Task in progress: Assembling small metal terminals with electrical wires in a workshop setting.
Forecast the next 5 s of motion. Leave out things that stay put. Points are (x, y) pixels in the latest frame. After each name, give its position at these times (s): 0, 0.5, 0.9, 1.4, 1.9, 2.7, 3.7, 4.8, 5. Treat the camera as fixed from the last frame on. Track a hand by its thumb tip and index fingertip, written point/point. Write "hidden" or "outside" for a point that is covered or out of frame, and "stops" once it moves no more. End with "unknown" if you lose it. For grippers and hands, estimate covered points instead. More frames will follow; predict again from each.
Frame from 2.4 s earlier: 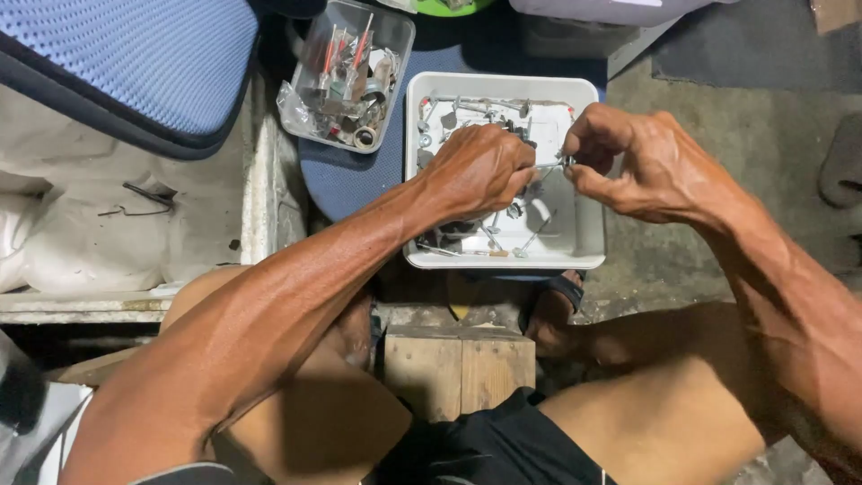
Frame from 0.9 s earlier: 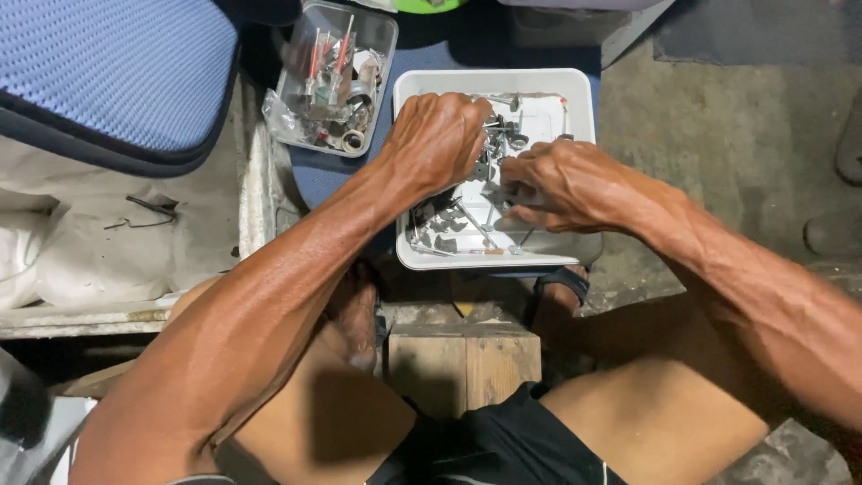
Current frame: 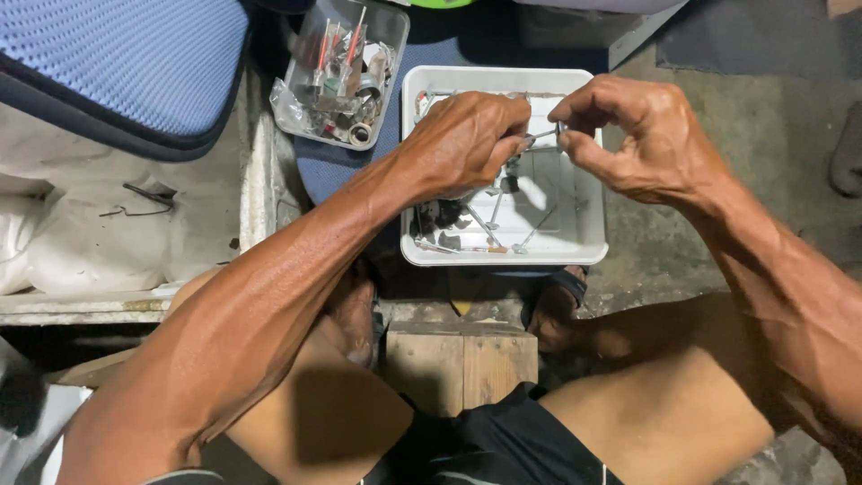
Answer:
silver umbrella-head nail: hidden hidden hidden hidden (537, 138) (563, 136) (537, 147) hidden hidden
silver umbrella-head nail: hidden hidden hidden hidden hidden hidden hidden (529, 149) (556, 118)
left hand: (517, 140)/(510, 145) (522, 141)/(511, 151) (555, 153)/(529, 158) (481, 136)/(474, 147) (496, 136)/(510, 129) (526, 152)/(528, 142) (543, 165)/(531, 142) (512, 133)/(519, 133) (524, 130)/(530, 142)
right hand: (567, 134)/(560, 124) (552, 128)/(563, 123) (544, 155)/(554, 139) (549, 168)/(546, 170) (546, 140)/(549, 145) (578, 135)/(576, 126) (550, 151)/(548, 152) (537, 148)/(539, 156) (569, 123)/(561, 118)

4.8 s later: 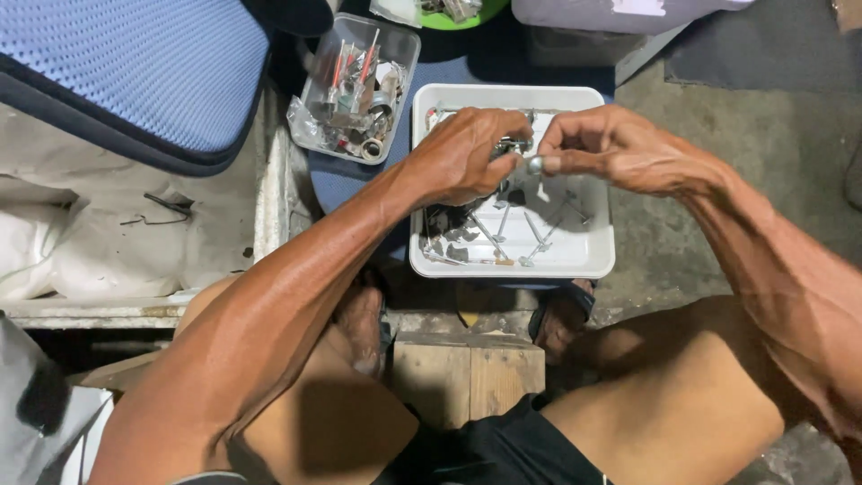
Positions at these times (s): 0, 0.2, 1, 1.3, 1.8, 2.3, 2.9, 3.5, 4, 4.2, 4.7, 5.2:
silver umbrella-head nail: (533, 164) (560, 135) (559, 143) (564, 138) hidden hidden hidden hidden hidden hidden hidden hidden
silver umbrella-head nail: hidden hidden hidden hidden hidden (530, 145) (562, 144) (560, 149) hidden hidden hidden hidden
silver umbrella-head nail: hidden hidden hidden hidden hidden hidden hidden hidden hidden hidden (523, 128) (543, 124)
left hand: (517, 150)/(524, 149) (529, 147)/(535, 158) (521, 160)/(528, 163) (572, 149)/(558, 127) (524, 140)/(522, 127) (501, 133)/(506, 127) (538, 145)/(523, 144) (559, 166)/(565, 138) (492, 171)/(502, 175) (498, 160)/(506, 146) (489, 140)/(491, 131) (508, 134)/(495, 149)
right hand: (541, 164)/(543, 172) (572, 141)/(565, 136) (566, 156)/(562, 140) (566, 152)/(567, 134) (561, 200)/(561, 192) (536, 160)/(536, 140) (570, 152)/(573, 144) (568, 148)/(567, 165) (563, 173)/(559, 181) (551, 183)/(549, 180) (534, 143)/(529, 129) (556, 128)/(562, 117)

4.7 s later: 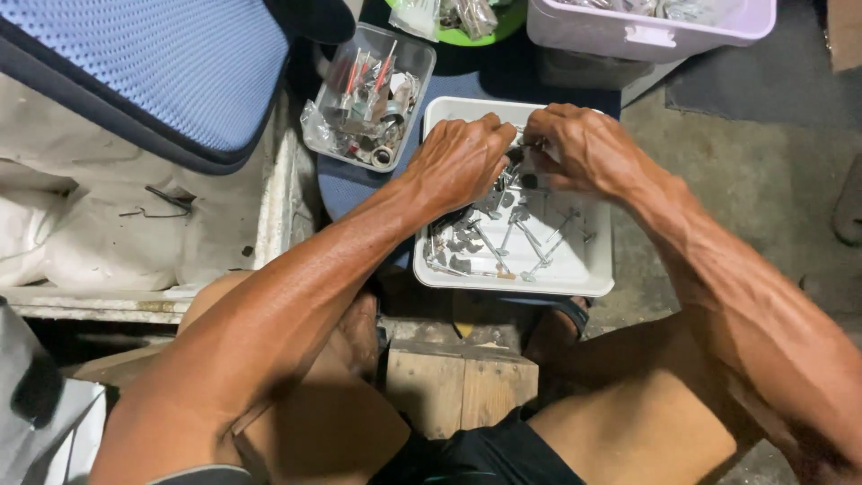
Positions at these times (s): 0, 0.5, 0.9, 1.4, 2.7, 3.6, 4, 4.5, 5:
silver umbrella-head nail: (531, 144) (554, 142) (545, 176) (557, 151) hidden hidden hidden hidden hidden
left hand: (497, 153)/(500, 145) (517, 149)/(503, 162) (516, 176)/(503, 189) (560, 167)/(557, 145) (514, 148)/(512, 152) (531, 159)/(532, 159) (491, 171)/(489, 168) (492, 156)/(477, 150) (521, 172)/(528, 172)
right hand: (541, 159)/(537, 146) (566, 147)/(573, 137) (556, 186)/(556, 182) (563, 148)/(568, 164) (559, 154)/(554, 151) (544, 151)/(561, 171) (567, 184)/(564, 190) (528, 184)/(519, 178) (568, 176)/(558, 175)

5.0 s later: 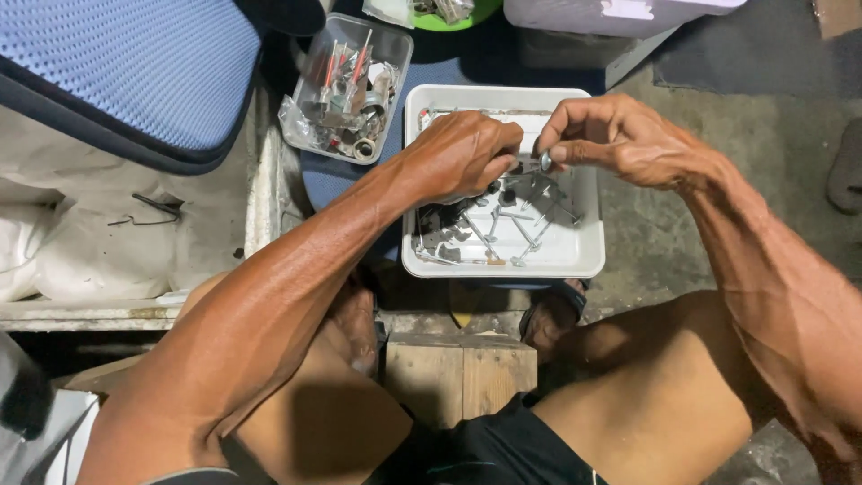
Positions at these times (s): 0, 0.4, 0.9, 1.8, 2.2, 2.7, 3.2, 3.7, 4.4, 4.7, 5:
silver umbrella-head nail: (541, 160) (535, 144) (535, 133) hidden hidden hidden hidden hidden hidden hidden hidden
silver umbrella-head nail: hidden hidden hidden hidden hidden (508, 150) (532, 133) (526, 145) hidden hidden hidden
left hand: (504, 157)/(512, 156) (508, 155)/(495, 153) (524, 157)/(514, 124) (459, 121)/(458, 106) (469, 135)/(456, 123) (485, 150)/(477, 151) (504, 141)/(483, 155) (520, 168)/(507, 148) (468, 119)/(467, 112) (460, 79)/(455, 85) (459, 88)/(451, 95)
right hand: (550, 157)/(541, 157) (541, 156)/(541, 147) (536, 141)/(543, 134) (514, 137)/(497, 123) (492, 142)/(483, 120) (526, 152)/(525, 153) (543, 136)/(540, 131) (530, 139)/(536, 143) (531, 144)/(526, 150) (508, 129)/(491, 126) (480, 173)/(474, 147)

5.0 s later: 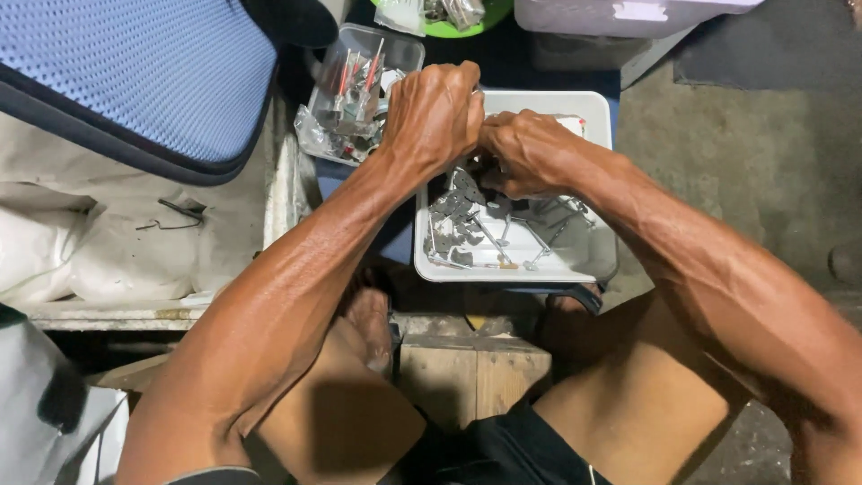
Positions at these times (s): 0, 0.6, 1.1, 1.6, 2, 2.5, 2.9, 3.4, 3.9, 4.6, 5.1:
silver umbrella-head nail: hidden hidden hidden (534, 147) (526, 125) (518, 141) hidden hidden hidden hidden hidden
left hand: (470, 93)/(462, 100) (473, 159)/(477, 158) (490, 156)/(493, 144) (521, 157)/(515, 147) (543, 127)/(530, 123) (541, 143)/(531, 133) (492, 144)/(494, 141) (491, 147)/(481, 136) (511, 143)/(498, 161) (533, 141)/(526, 139) (470, 180)/(460, 178)
right hand: (491, 176)/(486, 151) (561, 152)/(566, 151) (553, 153)/(548, 144) (540, 139)/(549, 139) (544, 111)/(558, 108) (529, 142)/(539, 137) (565, 136)/(559, 139) (540, 169)/(529, 153) (536, 149)/(530, 132) (542, 133)/(553, 120) (561, 151)/(560, 132)

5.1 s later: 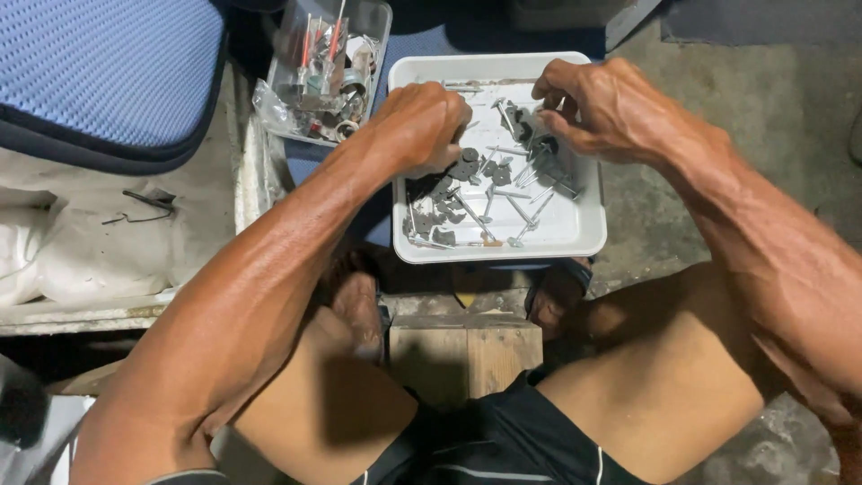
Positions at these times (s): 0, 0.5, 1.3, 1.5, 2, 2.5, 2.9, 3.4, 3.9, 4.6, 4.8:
silver umbrella-head nail: hidden hidden (526, 116) (524, 127) (517, 99) (516, 94) (503, 109) hidden hidden hidden hidden
small black rubber washer: hidden hidden hidden hidden (501, 124) (506, 102) (504, 110) hidden hidden hidden hidden
left hand: (452, 153)/(441, 151) (458, 169)/(448, 161) (469, 159)/(461, 149) (457, 141)/(460, 154) (497, 126)/(490, 125) (503, 104)/(504, 100) (490, 117)/(491, 113) (462, 166)/(461, 168) (477, 126)/(469, 128) (492, 122)/(490, 124) (487, 123)/(492, 133)
right hand: (546, 116)/(544, 96) (498, 172)/(488, 167) (534, 111)/(525, 58) (527, 125)/(513, 102) (518, 108)/(520, 91) (531, 94)/(528, 86) (516, 113)/(516, 104) (540, 167)/(530, 161) (545, 165)/(545, 158) (527, 154)/(524, 149) (525, 155)/(522, 153)

